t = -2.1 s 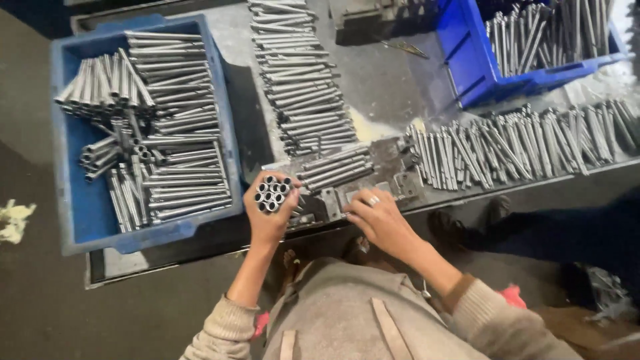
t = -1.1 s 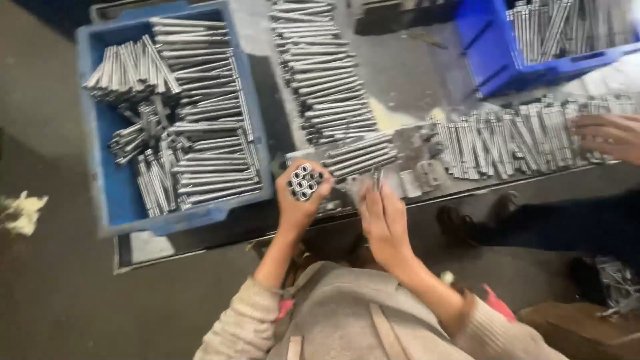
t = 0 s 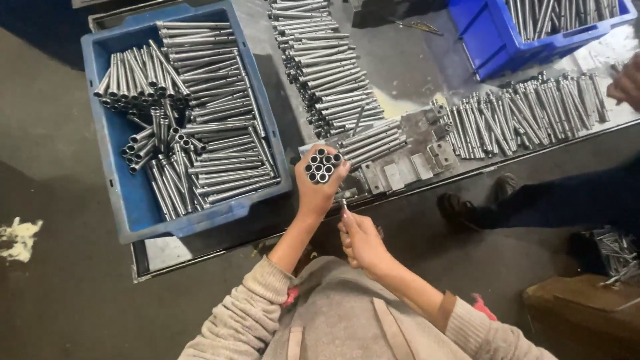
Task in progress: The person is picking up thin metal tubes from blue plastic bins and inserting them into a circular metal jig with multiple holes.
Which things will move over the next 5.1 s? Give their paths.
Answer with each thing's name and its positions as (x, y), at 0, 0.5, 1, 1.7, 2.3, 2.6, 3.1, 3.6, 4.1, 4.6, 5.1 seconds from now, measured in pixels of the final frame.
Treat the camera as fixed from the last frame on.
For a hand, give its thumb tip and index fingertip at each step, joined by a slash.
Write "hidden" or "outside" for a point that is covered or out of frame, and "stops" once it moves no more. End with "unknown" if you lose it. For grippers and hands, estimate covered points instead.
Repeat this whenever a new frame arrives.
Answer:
bundle of metal tubes: (322, 166) (322, 167) (332, 168) (333, 174) (316, 172) (319, 171) (333, 179) (332, 171) (329, 173) (316, 170) (322, 173)
thin metal tube: (350, 226) (381, 224) (407, 177) hidden hidden hidden hidden hidden hidden hidden hidden
thin metal tube: hidden hidden hidden (357, 173) (348, 231) (354, 236) (420, 167) hidden hidden hidden hidden
thin metal tube: hidden hidden hidden hidden hidden hidden hidden hidden (358, 172) (350, 234) (414, 169)
left hand: (352, 163)/(341, 159) (348, 163)/(341, 162) (357, 162)/(345, 158) (363, 166)/(351, 164) (341, 161)/(333, 159) (345, 162)/(334, 159) (364, 167)/(357, 165) (351, 159)/(349, 154) (360, 160)/(349, 155) (338, 159)/(334, 160) (345, 161)/(340, 158)
right hand: (344, 212)/(342, 230) (381, 224)/(366, 223) (389, 184)/(390, 179) (352, 177)/(346, 173) (345, 223)/(336, 238) (345, 210)/(342, 228) (400, 172)/(398, 166) (455, 172)/(439, 166) (352, 175)/(347, 180) (342, 210)/(341, 230) (400, 178)/(396, 168)

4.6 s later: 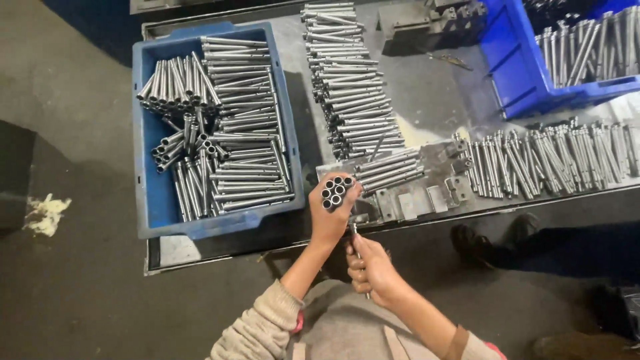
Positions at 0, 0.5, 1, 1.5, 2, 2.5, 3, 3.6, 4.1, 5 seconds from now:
bundle of metal tubes: (335, 192) (340, 195) (344, 193) (357, 197) (334, 196) (334, 194) (339, 191) (340, 187) (334, 191) (348, 196)
thin metal tube: (360, 258) (432, 201) hidden hidden hidden hidden hidden hidden hidden hidden
thin metal tube: hidden hidden hidden (385, 202) (360, 253) (356, 252) (366, 263) (422, 213) (419, 215) (472, 162)
left hand: (357, 184)/(354, 184) (364, 186)/(360, 183) (365, 181)/(366, 181) (380, 194)/(374, 181) (356, 187)/(360, 188) (356, 189)/(358, 183) (360, 184)/(360, 173) (360, 180)/(361, 175) (353, 179)/(354, 175) (373, 188)/(373, 180)
right hand: (355, 232)/(351, 252) (417, 208)/(414, 198) (434, 229)/(433, 220) (378, 205)/(375, 186) (358, 239)/(356, 258) (356, 241)/(348, 256) (361, 260)/(356, 261) (404, 216)/(405, 213) (403, 220)/(402, 217) (462, 155)/(459, 151)

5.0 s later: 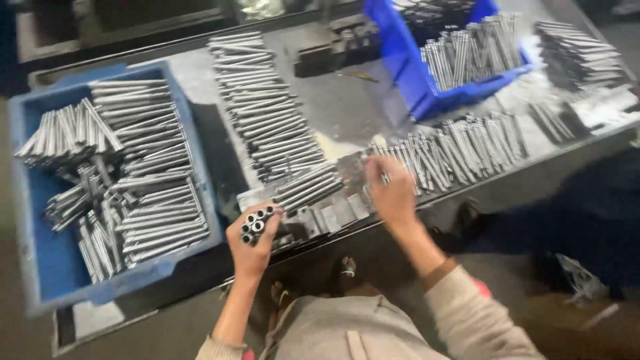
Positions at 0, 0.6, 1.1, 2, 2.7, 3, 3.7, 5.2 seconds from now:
bundle of metal tubes: (256, 226) (256, 223) (259, 223) (284, 227) (318, 239) (318, 239) (316, 236) (249, 221)
thin metal tube: hidden (464, 144) (350, 213) (344, 224) (349, 220) (348, 220) (347, 217) (451, 150)
left hand: (279, 213)/(279, 205) (275, 213)/(281, 210) (287, 213)/(278, 210) (310, 222)/(298, 218) (309, 242)/(309, 229) (307, 242)/(311, 231) (305, 243)/(309, 232) (277, 209)/(268, 215)
right hand: (368, 165)/(365, 161) (444, 144)/(460, 142) (333, 220)/(331, 213) (339, 228)/(333, 209) (369, 214)/(362, 183) (370, 216)/(367, 191) (370, 214)/(371, 191) (428, 154)/(458, 134)

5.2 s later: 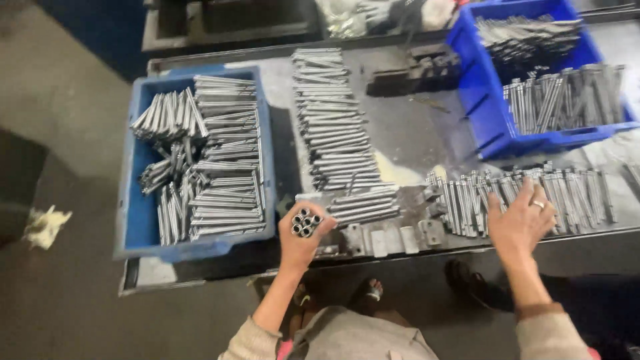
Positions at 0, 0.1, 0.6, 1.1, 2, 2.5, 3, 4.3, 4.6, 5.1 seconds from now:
bundle of metal tubes: (305, 222) (306, 223) (290, 220) (292, 217) (305, 220) (297, 222) (299, 218) (303, 226) (306, 231) (299, 228)
thin metal tube: hidden hidden (323, 276) (319, 296) (513, 196) hidden hidden hidden hidden hidden
thin metal tube: hidden hidden hidden hidden hidden (358, 232) (324, 290) (511, 198) hidden hidden
thin metal tube: hidden hidden hidden hidden hidden hidden hidden hidden (336, 231) (322, 288)
left hand: (333, 216)/(323, 220) (332, 220)/(323, 215) (313, 212)/(309, 226) (314, 212)/(311, 221) (323, 211)/(323, 206) (320, 210)/(322, 211) (319, 212)/(319, 201) (305, 213)/(316, 202) (321, 220)/(339, 216) (288, 217)/(323, 209)
right hand: (492, 195)/(531, 180) (429, 206)/(429, 191) (321, 269)/(316, 290) (315, 298)/(310, 287) (488, 200)/(515, 180) (318, 244)/(321, 251) (324, 261)/(315, 279) (478, 206)/(507, 184) (331, 244)/(333, 220) (324, 265)/(314, 282)

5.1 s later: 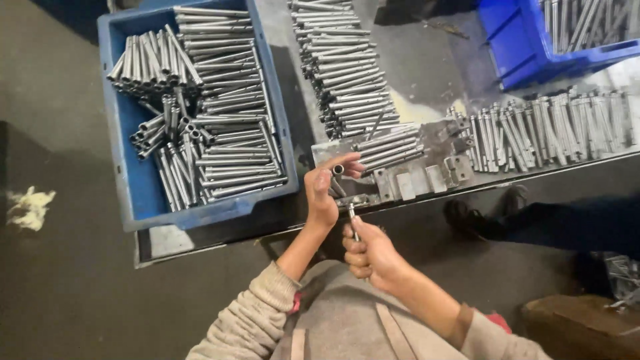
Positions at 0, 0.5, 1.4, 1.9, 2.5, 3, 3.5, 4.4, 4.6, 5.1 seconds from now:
thin metal tube: (357, 238) (390, 225) (562, 122) hidden hidden hidden hidden hidden hidden hidden
thin metal tube: hidden hidden hidden (369, 208) (360, 245) (406, 183) (405, 194) (398, 205) (404, 212) (535, 150)
left hand: (325, 167)/(359, 155) (341, 174)/(352, 148) (345, 164)/(350, 161) (335, 163)/(355, 165) (339, 166)/(353, 162) (335, 167)/(349, 153) (322, 169)/(350, 153) (326, 172)/(353, 158) (329, 170)/(354, 159) (334, 177)/(348, 142)
right hand: (356, 215)/(348, 233) (395, 220)/(390, 213) (528, 124)/(558, 99) (377, 206)/(367, 221) (358, 243)/(347, 241) (398, 186)/(400, 183) (407, 190)/(408, 193) (390, 217)/(405, 187) (410, 218)/(405, 203) (480, 140)/(485, 131)

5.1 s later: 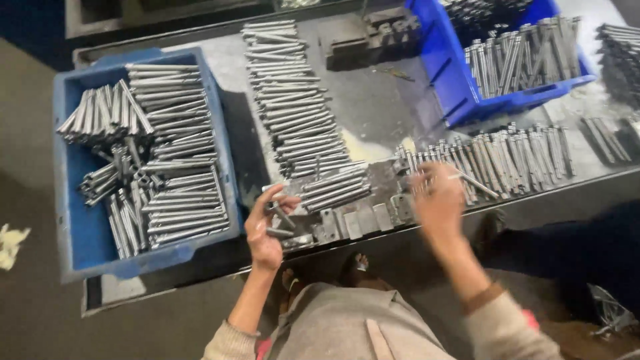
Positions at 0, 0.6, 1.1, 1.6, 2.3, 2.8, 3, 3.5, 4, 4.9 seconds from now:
thin metal tube: (474, 183) (448, 208) (448, 208) (448, 208) (448, 208) (448, 208) (448, 208) (448, 208) (448, 208) (453, 192)
thin metal tube: hidden (301, 281) (322, 265) (368, 228) hidden hidden hidden hidden hidden hidden
thin metal tube: hidden (264, 230) (270, 227) (280, 225) (309, 227) (295, 268) (300, 281) (300, 285) (362, 221) hidden
left hand: (261, 223)/(282, 186) (250, 214)/(287, 197) (258, 209)/(294, 197) (264, 207)/(298, 198) (265, 232)/(291, 190) (246, 214)/(290, 203) (246, 212)/(290, 204) (242, 206)/(287, 199) (249, 207)/(292, 199) (250, 212)/(285, 200)
right hand: (414, 178)/(418, 170) (296, 256)/(292, 278) (325, 268)/(317, 262) (351, 248)/(353, 236) (301, 225)/(299, 226) (290, 255)/(291, 278) (296, 255)/(297, 277) (300, 287)/(291, 278) (343, 228)/(348, 225) (420, 213)/(429, 208)

